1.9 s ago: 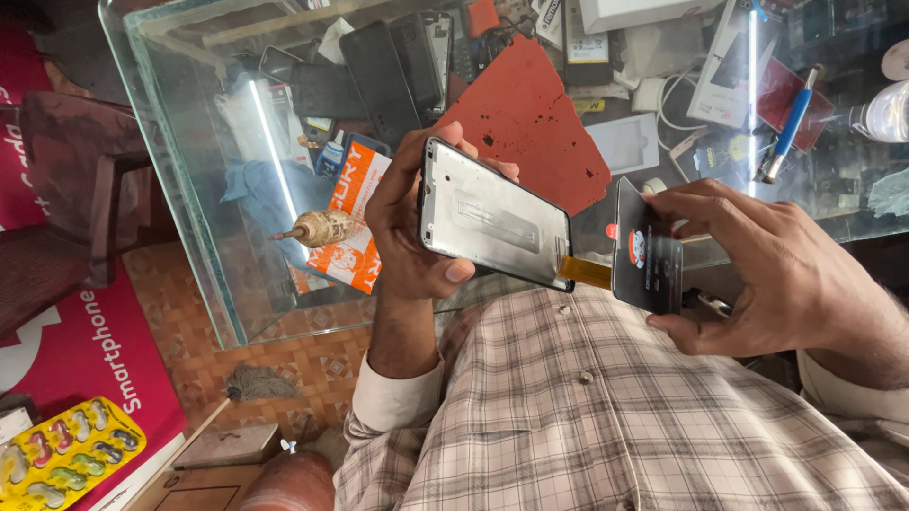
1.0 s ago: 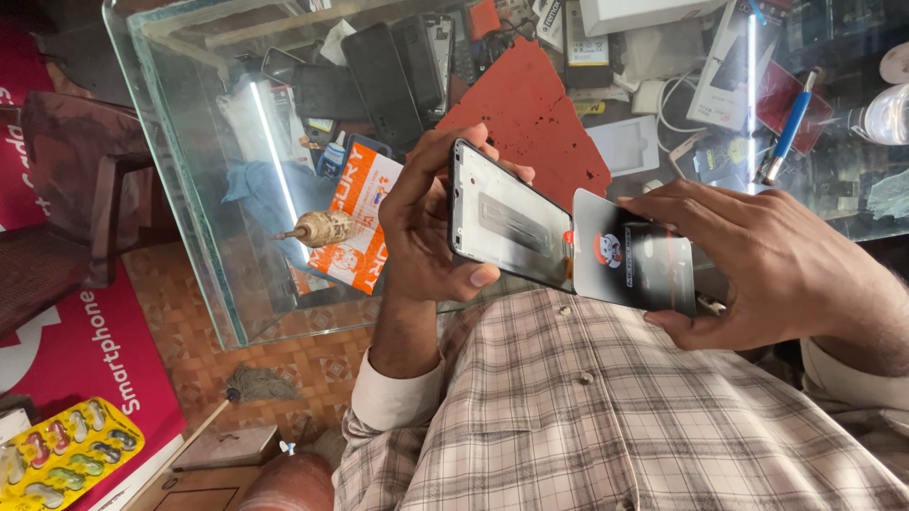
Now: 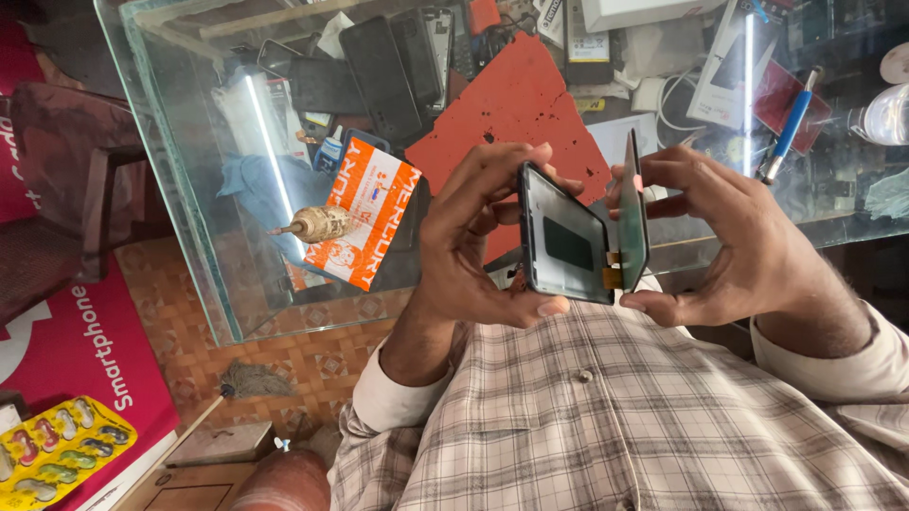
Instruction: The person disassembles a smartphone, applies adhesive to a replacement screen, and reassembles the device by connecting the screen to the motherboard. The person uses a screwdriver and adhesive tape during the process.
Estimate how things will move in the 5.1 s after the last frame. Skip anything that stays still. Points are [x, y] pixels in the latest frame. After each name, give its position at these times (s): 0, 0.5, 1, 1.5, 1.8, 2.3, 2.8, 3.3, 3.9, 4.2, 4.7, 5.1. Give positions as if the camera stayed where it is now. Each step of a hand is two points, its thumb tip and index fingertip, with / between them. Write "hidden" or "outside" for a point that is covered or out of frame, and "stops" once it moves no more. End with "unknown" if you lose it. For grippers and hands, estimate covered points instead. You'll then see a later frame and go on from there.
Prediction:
opened smartphone body: [565, 238] [576, 248] [572, 248] [575, 249] [566, 245] [553, 233] [546, 191] [549, 155] [571, 231] [575, 235] [571, 240] [569, 243]
replacement screen with orange flex cable: [633, 216] [611, 231] [629, 226] [612, 232] [598, 236] [577, 232] [545, 180] hidden hidden hidden hidden hidden
blue-green phone motherboard: hidden hidden hidden hidden hidden hidden hidden [516, 119] [568, 199] [574, 205] [578, 193] [588, 187]
left hand: [569, 306]/[537, 160] [582, 325]/[556, 174] [578, 328]/[551, 166] [580, 331]/[554, 175] [583, 317]/[554, 168] [574, 290]/[545, 151] [498, 165]/[497, 127] [442, 152]/[487, 116] [563, 231]/[553, 172] [570, 233]/[556, 175] [555, 226]/[562, 177] [556, 235]/[560, 176]
right hand: [626, 297]/[632, 165] [612, 309]/[627, 186] [619, 309]/[631, 182] [612, 314]/[627, 188] [605, 316]/[608, 186] [596, 315]/[588, 219] [582, 288]/[574, 187] [614, 211]/[600, 174] [606, 228]/[627, 165] [593, 215]/[620, 168] [625, 187]/[631, 168] [634, 187]/[642, 178]

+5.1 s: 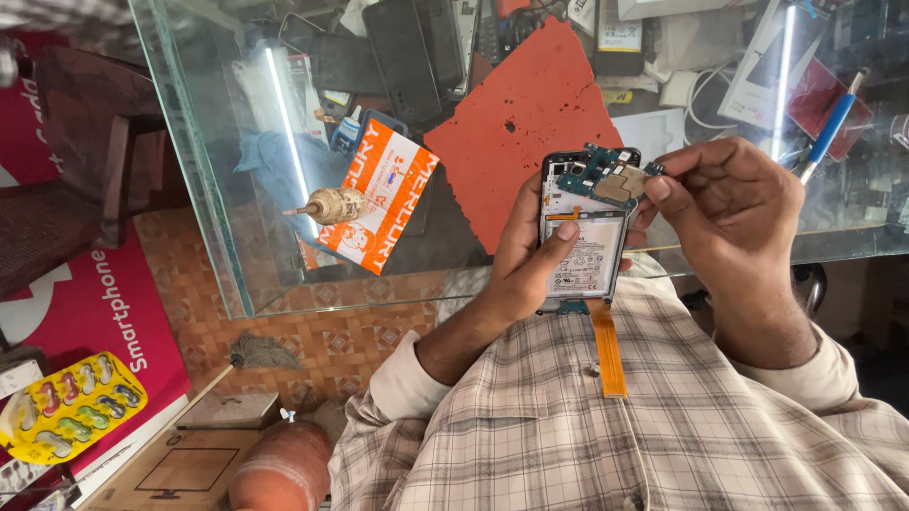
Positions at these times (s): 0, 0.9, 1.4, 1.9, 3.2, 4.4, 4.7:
opened smartphone body: [584, 234] [589, 242] [581, 238] [574, 228] [626, 249] [652, 298] [654, 304]
blue-green phone motherboard: [606, 177] [596, 200] [581, 190] [575, 180] [626, 249] hidden hidden
left hand: [571, 225]/[579, 165] [567, 223]/[603, 191] [551, 208]/[577, 167] [558, 220]/[568, 171] [620, 282]/[626, 216] [634, 319]/[648, 277] [637, 321]/[651, 282]
right hand: [655, 179]/[664, 170] [640, 193]/[652, 174] [645, 218]/[637, 169] [598, 259]/[610, 197] [650, 264]/[660, 219] [671, 292]/[672, 253] [681, 298]/[675, 259]

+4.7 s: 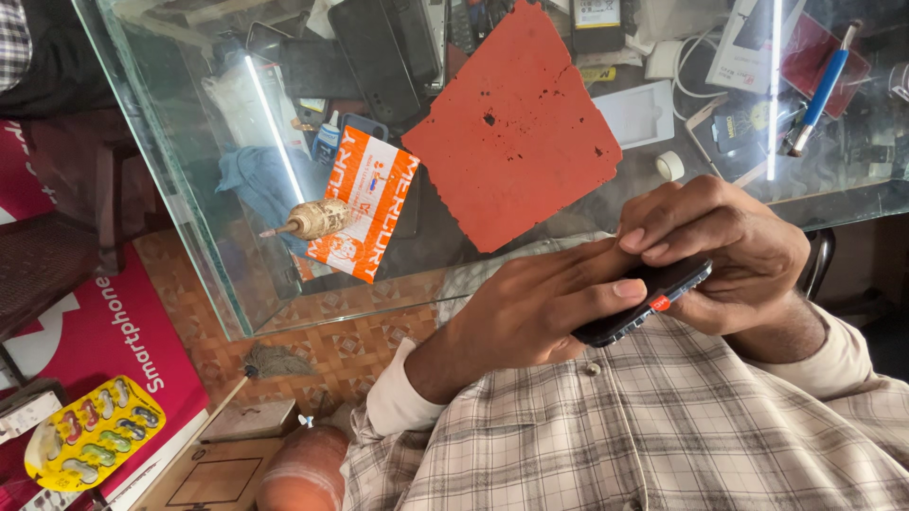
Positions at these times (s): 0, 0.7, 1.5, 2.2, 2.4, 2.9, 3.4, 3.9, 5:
opened smartphone body: [641, 301] [631, 288] [601, 276] [587, 249] [580, 245] [511, 196] [526, 207] [533, 245] [531, 198]
replacement screen with orange flex cable: [648, 294] [635, 281] [603, 268] hidden hidden hidden hidden hidden hidden
blue-green phone motherboard: hidden hidden hidden [587, 241] [580, 219] [451, 159] [439, 196] [440, 251] [468, 183]
left hand: [628, 316]/[633, 281] [614, 314]/[621, 270] [605, 285]/[592, 253] [594, 261]/[575, 217] [591, 248]/[571, 203] [488, 177]/[472, 137] [501, 218]/[467, 164] [509, 260]/[503, 211] [555, 225]/[504, 153]
right hand: [667, 293]/[659, 253] [642, 283]/[649, 245] [624, 276]/[635, 247] [621, 255]/[634, 223] [611, 238]/[628, 218] [576, 279]/[573, 222] [613, 241]/[627, 197] [618, 250]/[624, 226] [605, 240]/[621, 226]

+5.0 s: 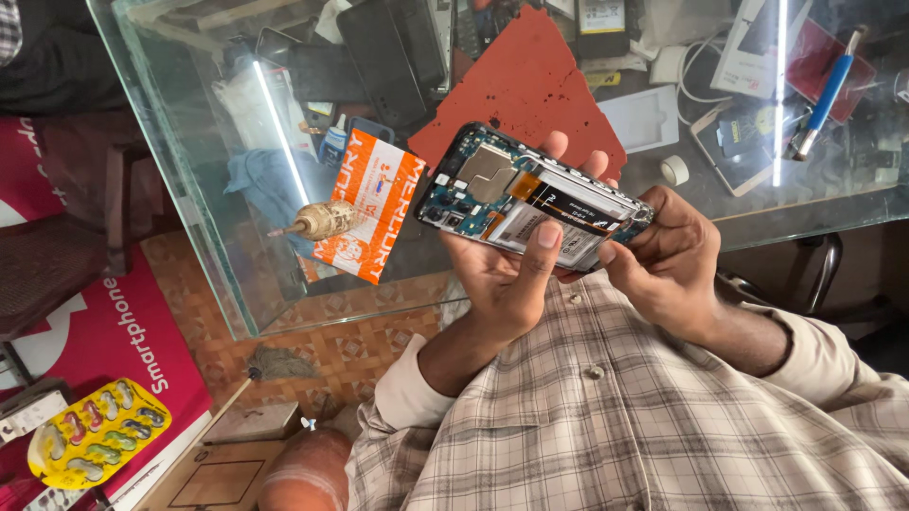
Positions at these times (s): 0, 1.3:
right hand: [606, 243]/[623, 229] [615, 265]/[627, 250]

